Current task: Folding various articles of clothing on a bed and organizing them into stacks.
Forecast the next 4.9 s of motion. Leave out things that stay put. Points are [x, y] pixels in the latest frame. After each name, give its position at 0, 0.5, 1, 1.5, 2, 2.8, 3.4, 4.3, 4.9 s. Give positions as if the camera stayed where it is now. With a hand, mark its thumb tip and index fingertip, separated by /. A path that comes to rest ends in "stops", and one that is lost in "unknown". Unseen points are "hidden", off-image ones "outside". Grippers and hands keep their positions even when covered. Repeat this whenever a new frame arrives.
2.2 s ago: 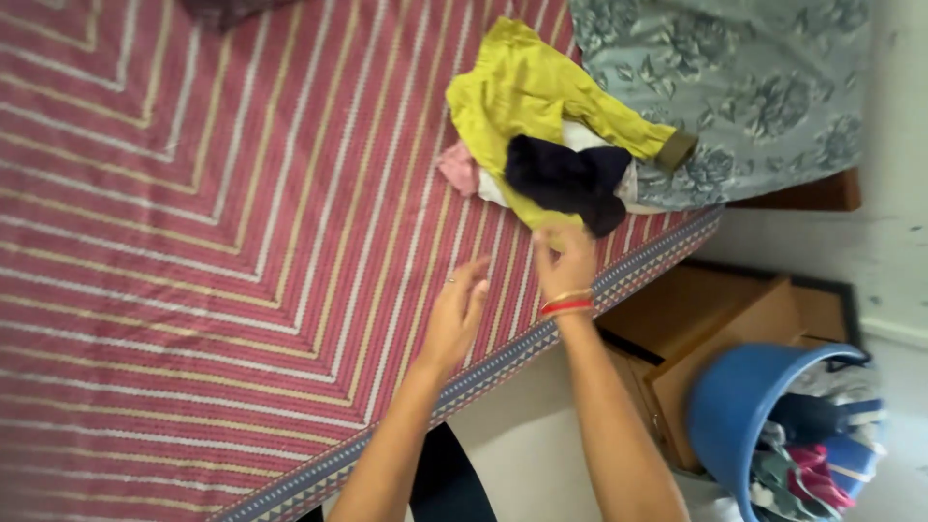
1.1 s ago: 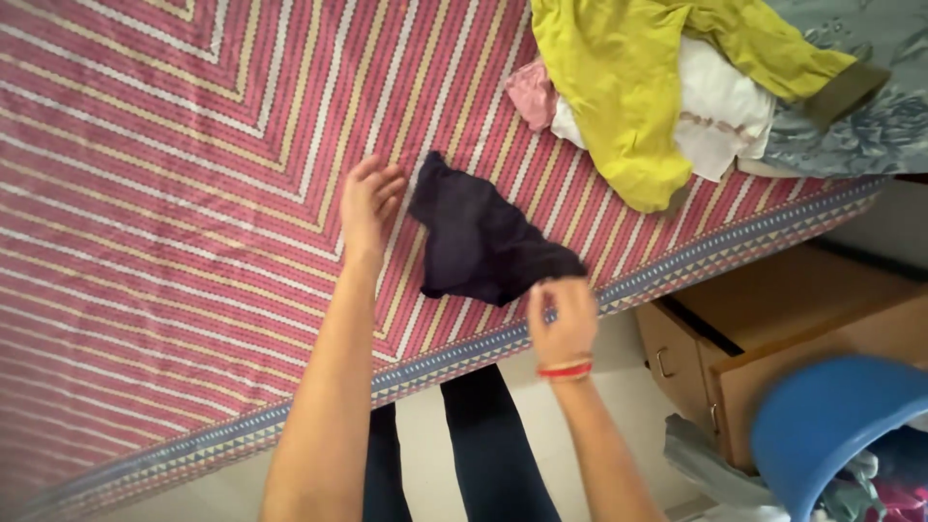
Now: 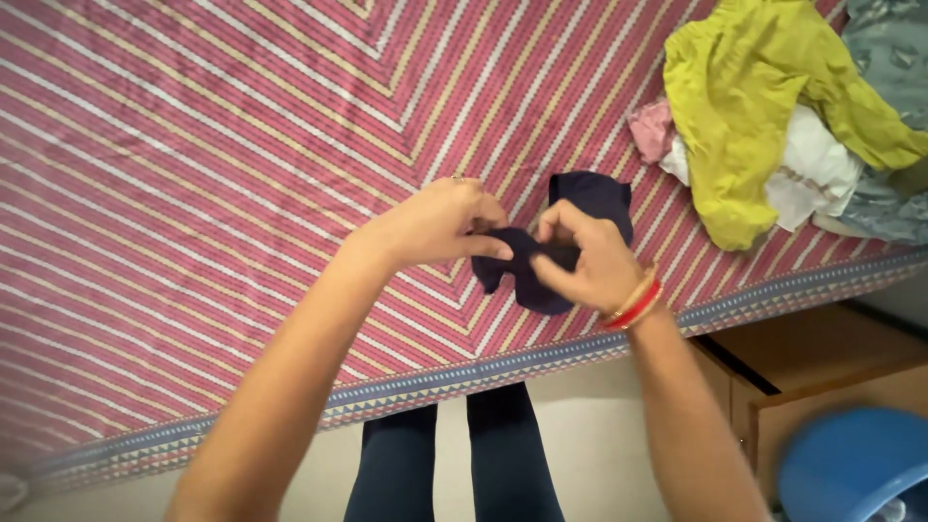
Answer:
dark navy underwear: [558, 244] [485, 250] [484, 206] [537, 120] [491, 214] [495, 207] [493, 182] [497, 187] [500, 188]
left hand: [506, 260]/[488, 241] [366, 244]/[372, 223] [328, 172]/[344, 157] [416, 99]/[432, 61] [371, 200]/[390, 172] [418, 164]/[406, 130] [456, 203]/[460, 188] [508, 238]/[528, 193] [425, 149]/[406, 105]
right hand: [535, 253]/[543, 230] [563, 248]/[596, 238] [586, 212]/[587, 192] [660, 280]/[674, 282] [464, 333]/[462, 305] [494, 299]/[491, 285] [498, 204]/[501, 194] [577, 161]/[580, 168] [460, 266]/[452, 237]

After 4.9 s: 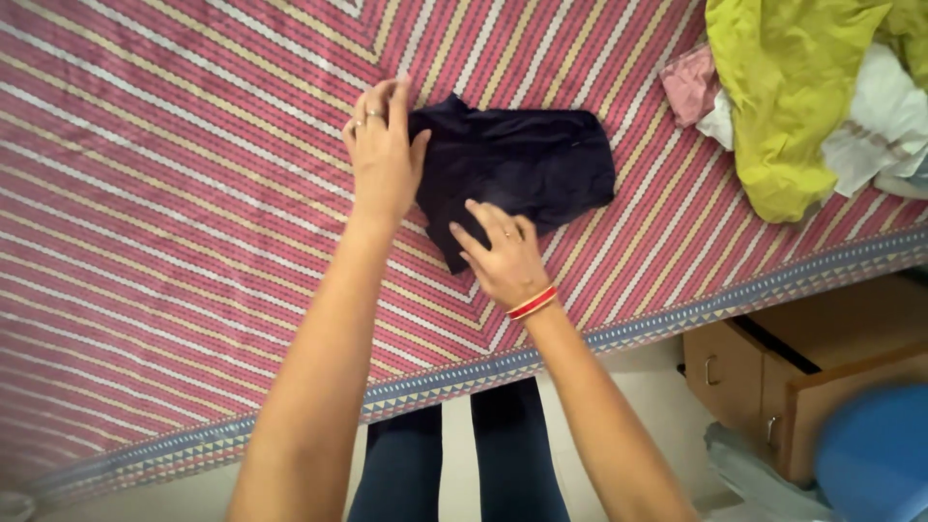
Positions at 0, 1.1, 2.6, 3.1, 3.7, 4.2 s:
dark navy underwear: [508, 167] [527, 183] [472, 202] [487, 232] [786, 276] [862, 248]
left hand: [419, 127]/[393, 75] [507, 252]/[507, 216] [480, 245]/[446, 186] [522, 284]/[480, 231] [826, 304]/[812, 270] [765, 250]/[766, 233]
right hand: [467, 257]/[457, 226] [585, 171]/[617, 148] [481, 204]/[504, 153] [498, 272]/[516, 245] [861, 314]/[836, 289] outside

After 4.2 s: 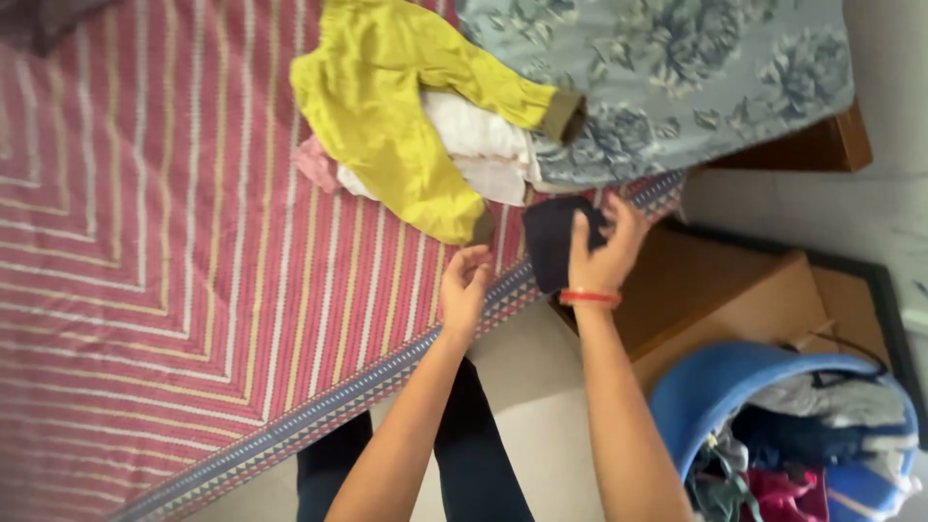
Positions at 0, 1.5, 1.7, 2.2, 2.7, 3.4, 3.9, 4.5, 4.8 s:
yellow baby pants: [394, 99] [351, 245] [336, 262] [74, 274] [87, 397] [158, 319] [161, 321] [161, 316] [171, 311]
left hand: [486, 265]/[486, 250] [280, 239]/[238, 209] [258, 252]/[255, 226] outside outside [129, 376]/[131, 358] [176, 381]/[179, 358] [160, 367]/[143, 348] [178, 378]/[148, 327]
right hand: [584, 215]/[623, 199] [353, 281]/[365, 263] [347, 272]/[357, 252] [91, 339]/[55, 298] [132, 375]/[117, 357] [266, 332]/[292, 329] [259, 350]/[267, 349] [255, 343]/[271, 329] [244, 347]/[251, 322]

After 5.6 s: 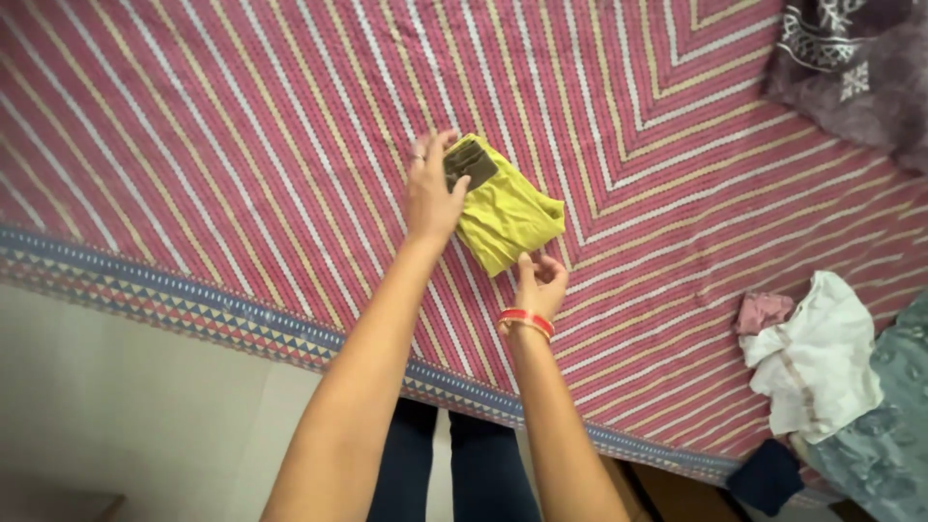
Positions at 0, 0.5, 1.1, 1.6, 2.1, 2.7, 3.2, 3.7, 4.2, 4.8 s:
yellow baby pants: [503, 207] [511, 203] [48, 175] outside [209, 78] stops
white cloth with tan stripes: [815, 358] [815, 358] [815, 358] [815, 358] [815, 358] [815, 358] [815, 358] [679, 306] [671, 315] [700, 35]
left hand: [468, 180]/[453, 137] [436, 166]/[428, 162] outside outside [79, 134]/outside [292, 318]/[303, 213] [521, 347]/[532, 258] [645, 325]/[635, 298] [591, 281]/[578, 284] outside
right hand: [524, 251]/[534, 251] [521, 221]/[525, 213] outside outside [78, 112]/[72, 41] [390, 327]/[464, 247] [579, 358]/[636, 315] [657, 382]/[689, 400] [603, 364]/[600, 364] [818, 177]/[823, 116]

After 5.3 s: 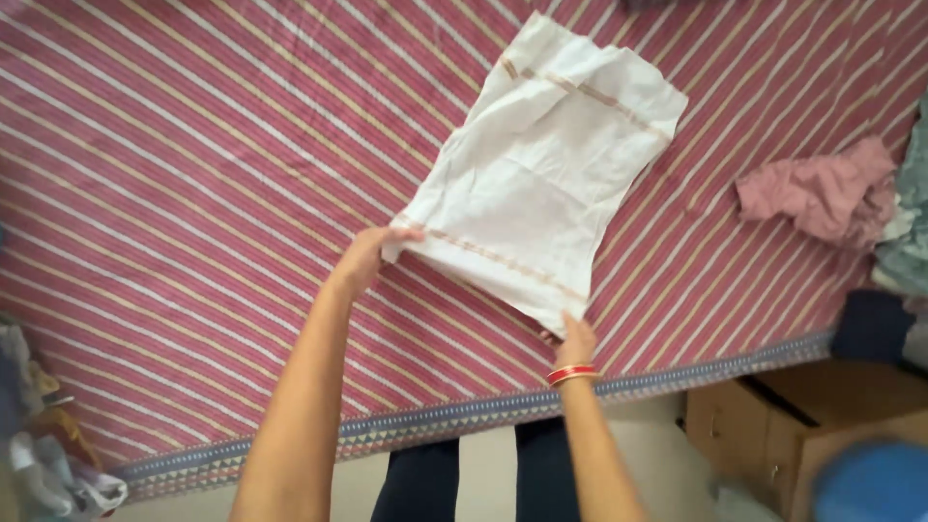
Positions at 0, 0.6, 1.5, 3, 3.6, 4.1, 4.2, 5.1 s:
white cloth with tan stripes: [539, 177] [442, 238] [412, 240] [411, 204] [393, 196] [406, 210] [399, 215] [430, 237]
left hand: [411, 234]/[421, 232] [296, 196]/[305, 183] [414, 230]/[366, 184] [342, 135]/[330, 138] [288, 143]/[251, 156] [392, 244]/[349, 210] [383, 266]/[337, 242] [372, 379]/[364, 385]
right hand: [566, 311]/[558, 310] [413, 376]/[403, 384] [439, 119]/[439, 114] [504, 30]/[508, 37] [492, 37]/[517, 21] [499, 74]/[521, 75] [507, 85]/[523, 85] [585, 252]/[609, 248]

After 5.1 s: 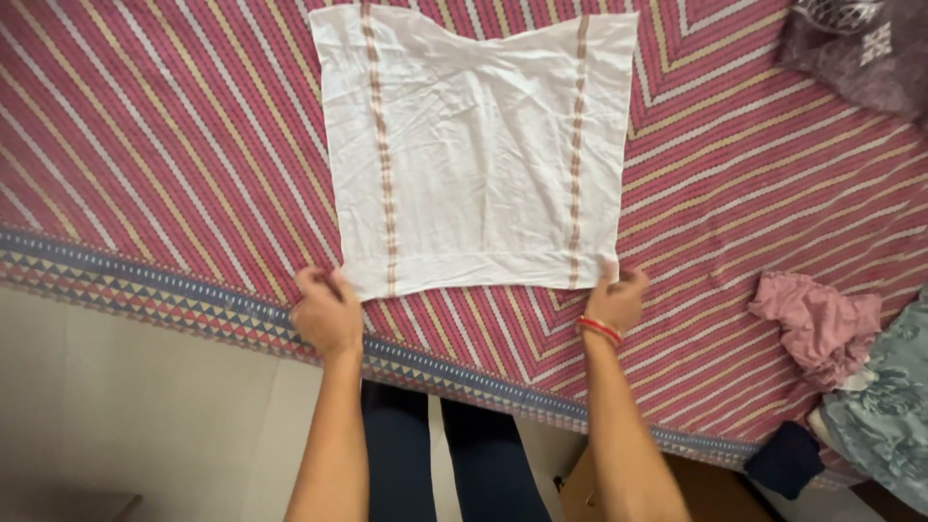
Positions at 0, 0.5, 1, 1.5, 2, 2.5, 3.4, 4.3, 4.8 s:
white cloth with tan stripes: [478, 160] [482, 141] [482, 141] [490, 146] [486, 207] [484, 230] [484, 224] [471, 222] [424, 219]
left hand: [336, 273]/[323, 274] [374, 177]/[338, 147] [443, 63]/[419, 3] [381, 27]/outside [360, 236]/[367, 227] [359, 288]/[365, 278] [412, 206]/[361, 175] [433, 237]/[453, 229] [381, 200]/[370, 180]
right hand: [599, 262]/[619, 271] [561, 200]/[592, 169] [518, 116]/[530, 66] [610, 39]/[605, 7] [618, 227]/[617, 232] [608, 286]/[602, 287] [528, 218]/[569, 179] [544, 246]/[557, 232] [364, 269]/[359, 225]

